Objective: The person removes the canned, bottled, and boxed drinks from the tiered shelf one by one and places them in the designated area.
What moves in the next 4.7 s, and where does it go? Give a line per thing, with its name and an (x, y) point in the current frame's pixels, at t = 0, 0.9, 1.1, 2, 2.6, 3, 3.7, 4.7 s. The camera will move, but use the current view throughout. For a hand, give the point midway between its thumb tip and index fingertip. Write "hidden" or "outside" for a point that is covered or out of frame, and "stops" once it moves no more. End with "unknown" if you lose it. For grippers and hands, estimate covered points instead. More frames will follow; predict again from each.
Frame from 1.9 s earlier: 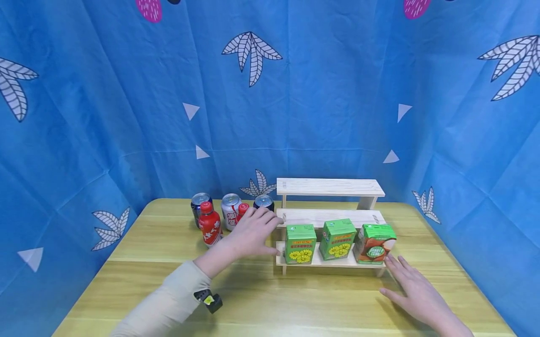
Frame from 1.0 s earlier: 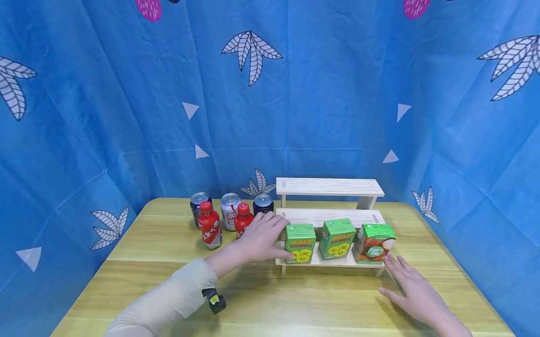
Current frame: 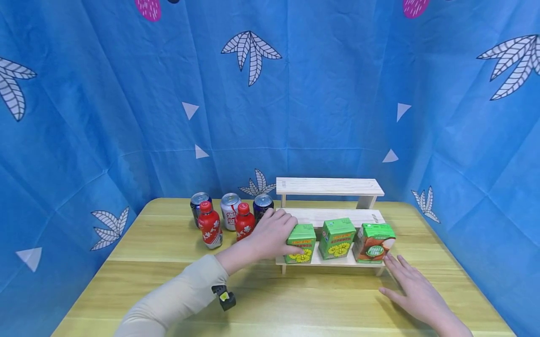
green chrysanthemum tea carton: (300, 243) (291, 244) (286, 244) (252, 244) (228, 246) (215, 249) (200, 253) (185, 254)
left hand: (301, 240) (296, 237) (291, 237) (258, 237) (234, 239) (222, 241) (207, 246) (191, 246)

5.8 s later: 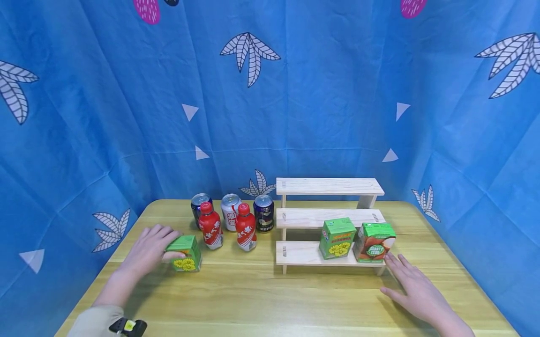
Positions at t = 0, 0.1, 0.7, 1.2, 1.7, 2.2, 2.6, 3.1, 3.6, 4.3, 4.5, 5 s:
left hand: (187, 243) (187, 243) (185, 240) (192, 236) (210, 229) (238, 227) (266, 224) (301, 223) (320, 227) (333, 228) (335, 228) (340, 228)

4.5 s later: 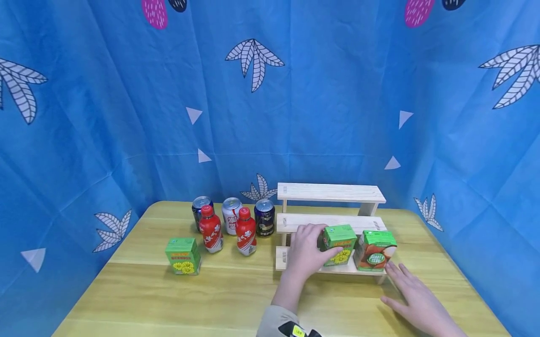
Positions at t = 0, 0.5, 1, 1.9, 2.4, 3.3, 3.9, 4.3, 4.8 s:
green chrysanthemum tea carton: (338, 245) (338, 245) (339, 245) (333, 245) (324, 247) (300, 249) (284, 251) (267, 255) (250, 256)
left hand: (335, 235) (341, 235) (342, 235) (337, 238) (328, 240) (304, 241) (288, 244) (272, 249) (255, 250)

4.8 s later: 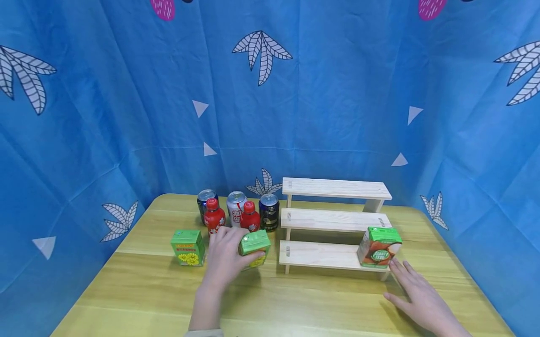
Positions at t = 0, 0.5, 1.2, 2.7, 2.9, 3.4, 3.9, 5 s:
green chrysanthemum tea carton: (254, 249) (248, 252) (234, 254) (227, 251) stops
left hand: (260, 243) (253, 245) (240, 249) (235, 245) (233, 245) (231, 245) (234, 241) (283, 242)

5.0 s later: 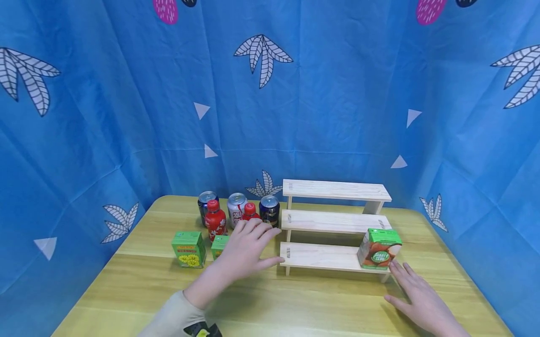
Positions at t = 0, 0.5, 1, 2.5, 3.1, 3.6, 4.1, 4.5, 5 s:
green and brown coconut drink carton: (380, 249) (380, 249) (380, 249) (380, 249) (381, 248) (381, 249) (377, 249) (373, 249) (360, 251)
left hand: (284, 243) (312, 245) (337, 243) (389, 239) (388, 240) (388, 241) (384, 242) (378, 242) (365, 244)

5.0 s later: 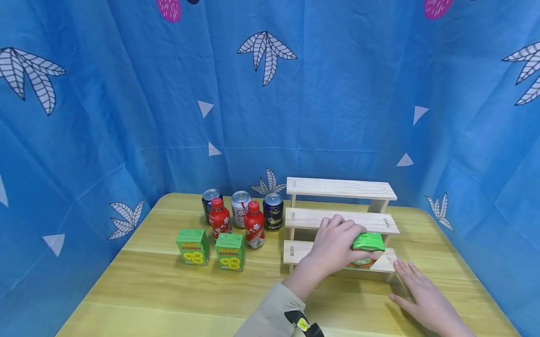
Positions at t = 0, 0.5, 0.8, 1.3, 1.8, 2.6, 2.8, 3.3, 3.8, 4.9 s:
green and brown coconut drink carton: (364, 250) (348, 249) (336, 247) (316, 244) (294, 242) (273, 243) (272, 243) (269, 248) (270, 254) (267, 256)
left hand: (370, 244) (354, 242) (343, 241) (323, 236) (301, 231) (281, 234) (279, 234) (276, 241) (277, 247) (273, 248)

